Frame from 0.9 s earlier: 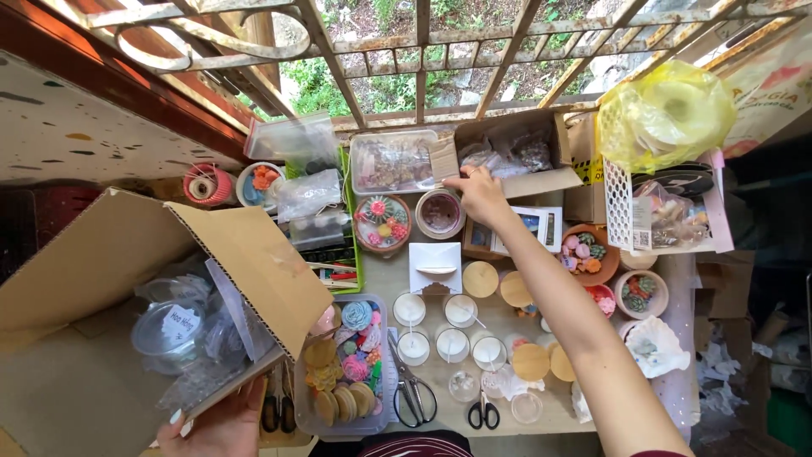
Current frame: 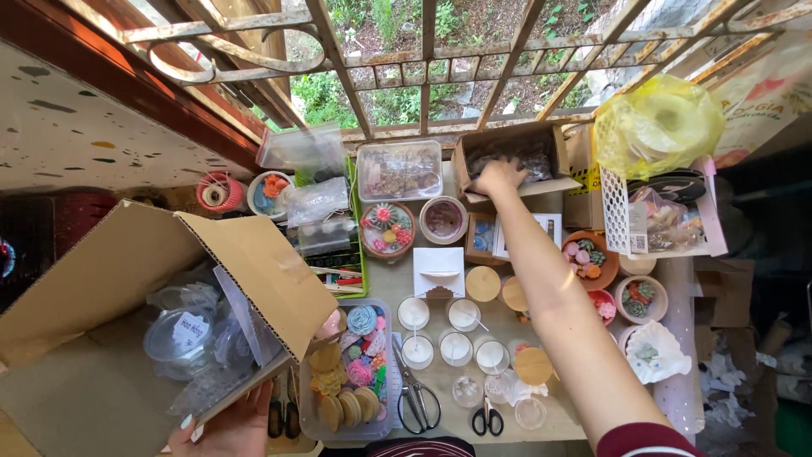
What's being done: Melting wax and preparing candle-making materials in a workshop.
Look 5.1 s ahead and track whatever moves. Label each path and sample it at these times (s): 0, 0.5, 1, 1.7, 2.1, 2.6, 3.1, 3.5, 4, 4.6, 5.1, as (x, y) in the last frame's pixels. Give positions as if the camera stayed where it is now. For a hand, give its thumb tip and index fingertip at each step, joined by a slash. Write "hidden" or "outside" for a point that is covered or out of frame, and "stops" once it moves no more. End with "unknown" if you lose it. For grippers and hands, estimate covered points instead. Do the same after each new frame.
large open cardboard box with plastic bags: (171, 330) (190, 315) (262, 324) (236, 332) (242, 333) (190, 349) (329, 398) (344, 406) (362, 377) stops
small clear bag with pink contents: hidden (596, 233) outside (552, 443) (560, 438) (558, 440) (553, 441) (558, 436) hidden hidden hidden
metal spoon: hidden hidden hidden hidden hidden hidden (232, 442) (232, 442) (232, 442) (232, 442) (238, 425)
left hand: (195, 408)/(216, 363) (184, 423)/(225, 380) (232, 445)/(276, 399) outside/(259, 407) (221, 445)/(255, 398) outside/(198, 426) outside/(294, 450) outside outside outside outside
right hand: (461, 190)/(493, 166) (617, 228)/(600, 219) (528, 449)/(540, 447) (553, 426)/(556, 448) (555, 409)/(569, 419) (549, 396)/(557, 407) (534, 403)/(543, 407) (525, 388)/(531, 386) (416, 404)/(414, 397) (74, 430)/(89, 424) (219, 386)/(225, 385)

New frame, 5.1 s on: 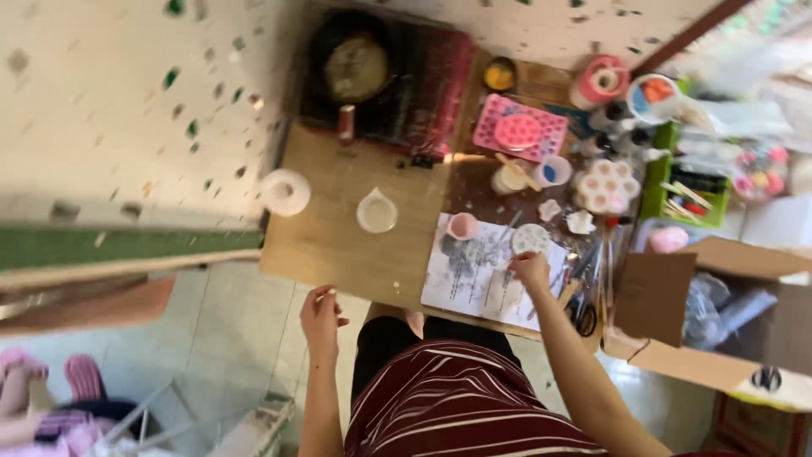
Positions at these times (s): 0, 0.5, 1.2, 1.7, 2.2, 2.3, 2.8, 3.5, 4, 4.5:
metal spoon: (551, 301) (549, 290) (610, 249) (373, 81) (350, 16) (352, 21) (338, 48) (368, 25) (355, 50) (355, 41)
left hand: (332, 294)/(336, 290) (348, 239)/(352, 236) (323, 220)/(327, 217) (349, 190)/(348, 189) (378, 198)/(381, 194) (397, 205)/(406, 197) (446, 196)/(441, 193) (436, 159)/(416, 157) (438, 168)/(433, 154) (434, 171)/(427, 155)
right hand: (512, 263)/(511, 264) (530, 306)/(538, 314) (613, 273)/(614, 277) (418, 103)/(415, 96) (378, 45)/(372, 35) (382, 44)/(379, 36) (370, 66)/(357, 56) (405, 44)/(403, 33) (377, 57)/(375, 46) (382, 50)/(384, 45)

